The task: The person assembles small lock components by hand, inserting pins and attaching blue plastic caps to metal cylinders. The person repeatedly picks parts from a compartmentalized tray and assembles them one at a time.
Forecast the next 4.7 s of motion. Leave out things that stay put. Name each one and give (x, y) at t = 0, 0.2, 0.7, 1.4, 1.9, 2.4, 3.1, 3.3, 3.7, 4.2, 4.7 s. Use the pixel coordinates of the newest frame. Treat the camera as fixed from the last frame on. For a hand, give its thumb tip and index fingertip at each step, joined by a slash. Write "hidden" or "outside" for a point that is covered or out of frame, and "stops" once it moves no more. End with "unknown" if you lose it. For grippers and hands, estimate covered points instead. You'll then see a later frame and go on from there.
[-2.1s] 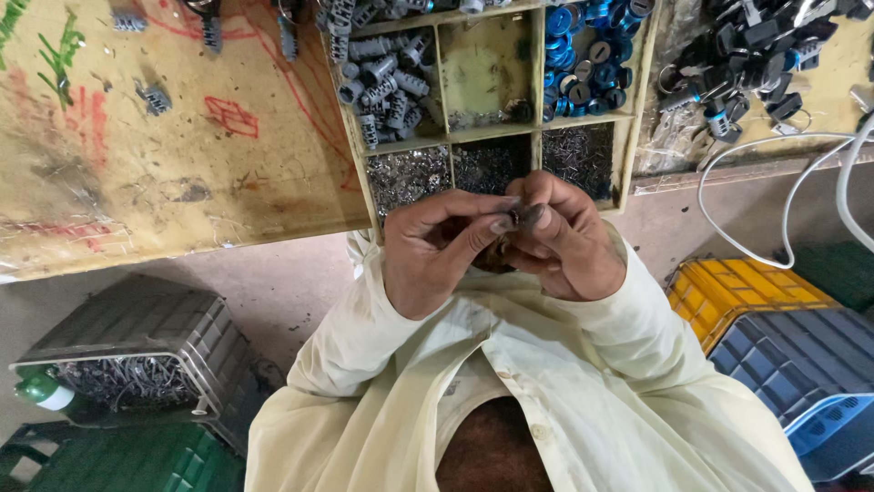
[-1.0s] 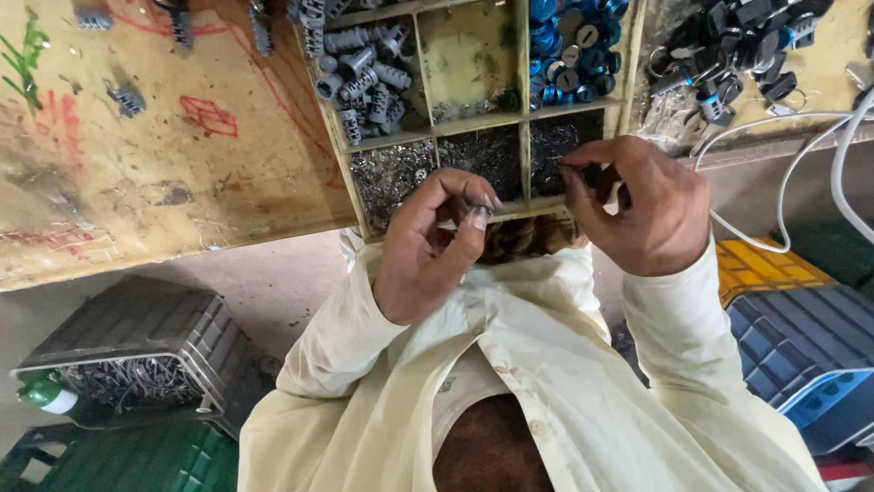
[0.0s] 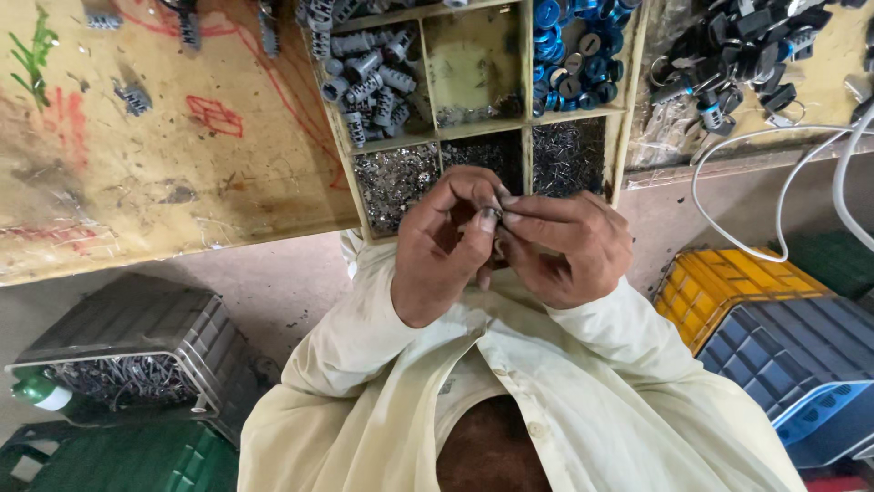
grey lock cylinder: hidden hidden hidden (482, 235) (470, 229) (515, 268) (526, 234) (518, 239) (532, 214) (548, 234) (546, 249)
blue lock cap: hidden hidden hidden hidden hidden hidden (546, 199) (536, 224) (547, 214) (563, 240) (561, 254)
small metal lock shutter: (497, 210) (483, 229) (375, 223) (459, 233) (462, 225) hidden hidden hidden hidden hidden hidden
left hand: (486, 218)/(490, 201) (474, 239)/(471, 228) (368, 231)/(368, 215) (448, 251)/(433, 237) (460, 245)/(434, 226) (487, 292)/(499, 234) (512, 252)/(529, 215) (505, 249)/(525, 216) (511, 232)/(530, 195) (533, 252)/(556, 210) (545, 277)/(564, 241)
right hand: (503, 225)/(525, 224) (501, 229)/(506, 224) (419, 172)/(378, 156) (492, 228)/(499, 208) (487, 224)/(486, 219) (490, 271)/(521, 271) (564, 173)/(578, 171) (546, 231)/(563, 222) (562, 225)/(570, 208) (583, 249)/(591, 234) (573, 252)/(570, 238)

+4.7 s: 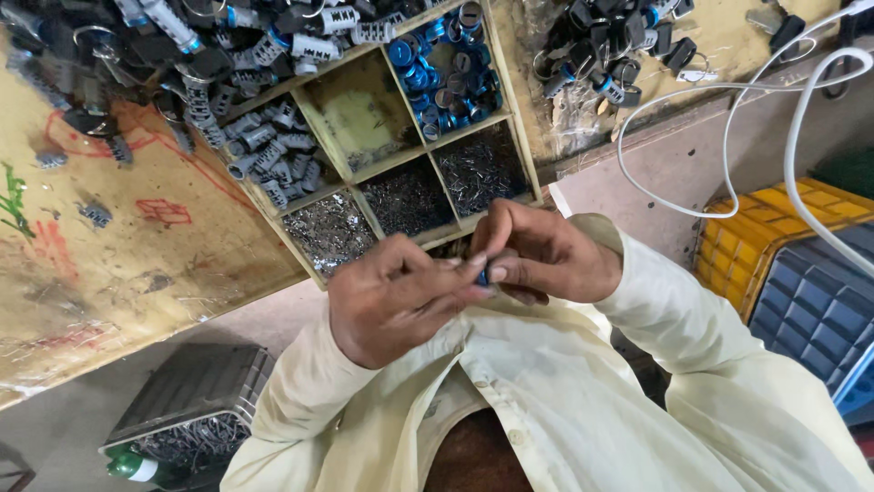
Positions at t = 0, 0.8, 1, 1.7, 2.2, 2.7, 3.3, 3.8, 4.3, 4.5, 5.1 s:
grey lock cylinder: (467, 275) (480, 193) (484, 187) (503, 158) hidden hidden hidden hidden hidden hidden hidden
blue lock cap: (482, 276) (519, 181) (518, 181) (522, 154) hidden hidden hidden hidden hidden hidden hidden
black-headed keys on a ring: hidden hidden (612, 71) (556, 129) (653, 51) hidden hidden hidden hidden hidden hidden
small metal lock shutter: hidden hidden hidden hidden hidden hidden hidden (378, 252) (413, 254) (431, 251) (429, 246)
left hand: (475, 300)/(473, 267) (512, 206)/(514, 163) (511, 200)/(511, 159) (518, 175)/(516, 142) (478, 233)/(467, 169) (352, 262)/(337, 256) (353, 280)/(343, 272) (372, 277)/(363, 267) (401, 266)/(400, 246) (410, 267)/(415, 249) (413, 263)/(415, 241)
right hand: (496, 270)/(491, 257) (592, 110)/(636, 69) (627, 102)/(643, 65) (590, 147)/(571, 149) (659, 98)/(659, 66) (422, 238)/(415, 214) (425, 248)/(406, 235) (438, 253)/(420, 233) (448, 250)/(449, 239) (453, 247)/(455, 241) (440, 243)/(451, 241)

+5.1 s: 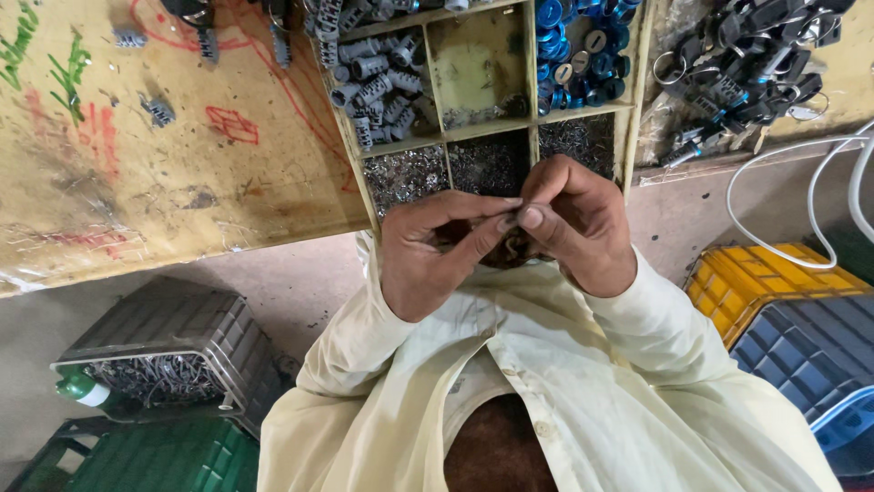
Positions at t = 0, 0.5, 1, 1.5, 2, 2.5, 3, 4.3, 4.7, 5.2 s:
grey lock cylinder: hidden hidden hidden hidden hidden hidden hidden hidden (378, 122) (489, 234)
small metal lock shutter: (518, 212) (514, 211) (502, 219) (540, 227) (535, 203) (494, 208) (497, 200) (399, 232) (365, 218) (466, 242)
left hand: (500, 226)/(508, 204) (496, 230)/(506, 207) (495, 231)/(501, 211) (532, 236)/(533, 220) (520, 211)/(543, 208) (479, 214)/(500, 211) (478, 211)/(500, 202) (394, 248)/(396, 227) (357, 225)/(348, 211) (454, 255)/(444, 241)
right hand: (529, 212)/(538, 213) (523, 219)/(539, 214) (560, 183)/(567, 177) (587, 203)/(601, 192) (550, 209)/(570, 204) (505, 220)/(517, 215) (517, 208)/(527, 201) (422, 253)/(400, 231) (403, 135)/(395, 114) (506, 236)/(485, 211)

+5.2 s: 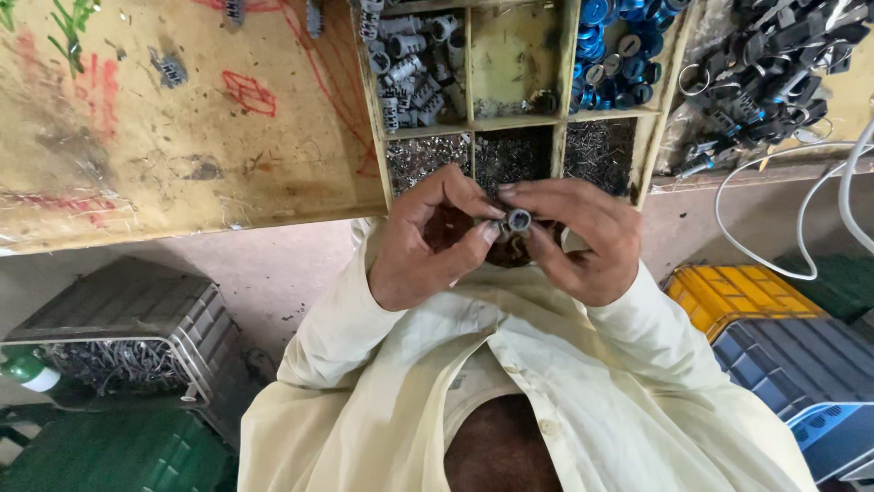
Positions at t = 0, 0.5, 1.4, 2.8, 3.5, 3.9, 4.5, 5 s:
grey lock cylinder: (518, 220) (500, 219) (521, 196) (579, 205) (560, 190) (543, 279) (646, 208) (665, 180)
blue lock cap: hidden hidden hidden (642, 87) (568, 184) (556, 283) (664, 213) (685, 186)
left hand: (486, 237)/(477, 222) (481, 231)/(467, 218) (504, 231)/(504, 199) (563, 225)/(580, 190) (544, 207)/(557, 170) (550, 303)/(569, 263) (642, 229)/(670, 195) (665, 204)/(684, 168)
right hand: (532, 225)/(519, 196) (533, 225)/(496, 186) (524, 210)/(538, 179) (661, 119)/(674, 96) (588, 189)/(599, 168) (566, 284)/(571, 260) (730, 150)/(765, 134) (744, 150)/(787, 128)

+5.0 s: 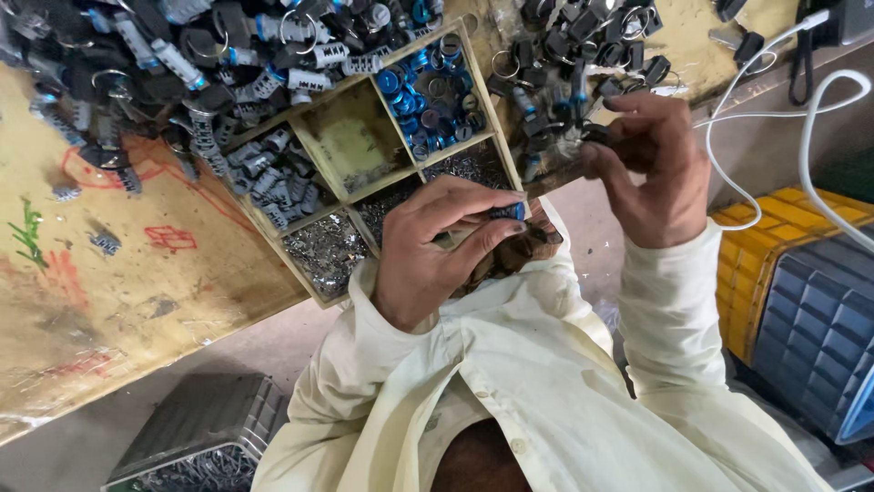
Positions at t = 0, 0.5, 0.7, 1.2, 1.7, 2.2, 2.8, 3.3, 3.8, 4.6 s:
blue lock cap: (519, 210) (485, 222) (453, 250) (372, 322) hidden hidden hidden hidden hidden hidden
black-headed keys on a ring: (598, 137) (509, 197) (415, 248) (381, 313) hidden hidden hidden hidden hidden hidden
small metal lock shutter: hidden hidden hidden hidden hidden hidden hidden (363, 262) (426, 218) (420, 236)
left hand: (510, 231)/(510, 196) (466, 245)/(479, 214) (406, 279)/(420, 251) (351, 377)/(357, 354) (338, 342)/(332, 314) (347, 276)/(342, 268) (339, 279)/(330, 256) (361, 282)/(357, 259) (386, 279)/(391, 248) (382, 303)/(387, 269)
right hand: (588, 146)/(616, 114) (512, 222)/(554, 188) (434, 287)/(447, 251) (412, 294)/(363, 266) (427, 139)/(395, 107) (392, 245)/(378, 230) (395, 248)/(381, 242) (418, 224)/(416, 209) (468, 187)/(468, 189) (447, 199)/(453, 193)

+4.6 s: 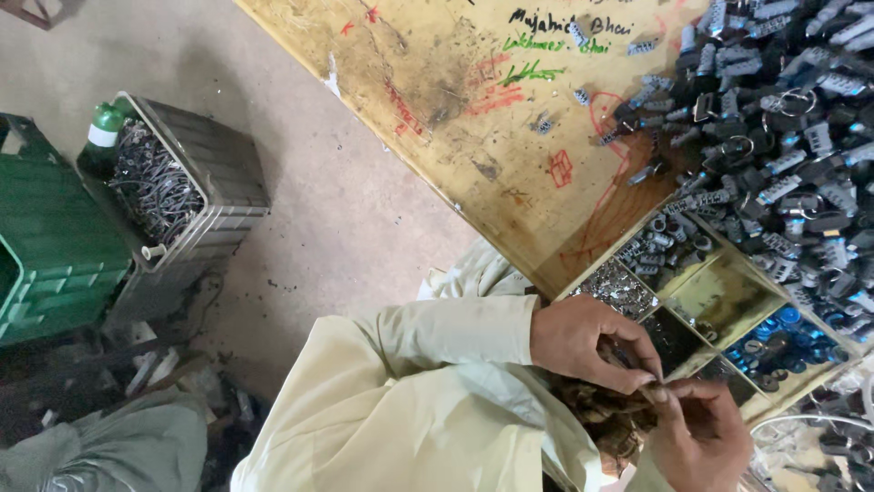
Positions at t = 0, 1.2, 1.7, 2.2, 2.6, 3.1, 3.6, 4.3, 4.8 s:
small metal lock shutter: (658, 385) (684, 365) (687, 358) (681, 358) (684, 355) (680, 354) (680, 363) (664, 358) (662, 353)
left hand: (634, 386)/(647, 376) (667, 369)/(682, 358) (670, 361)/(682, 352) (668, 356)/(681, 352) (674, 360)/(683, 353) (669, 357)/(679, 349) (670, 369)/(679, 357) (647, 362)/(658, 351) (645, 363)/(655, 352)
right hand: (668, 388)/(673, 391) (672, 370)/(690, 361) (695, 355)/(708, 352) (714, 383)/(706, 377) (724, 410)/(749, 407) (750, 403)/(764, 395) (716, 411)/(743, 420) (665, 374)/(691, 376) (634, 364)/(655, 367)

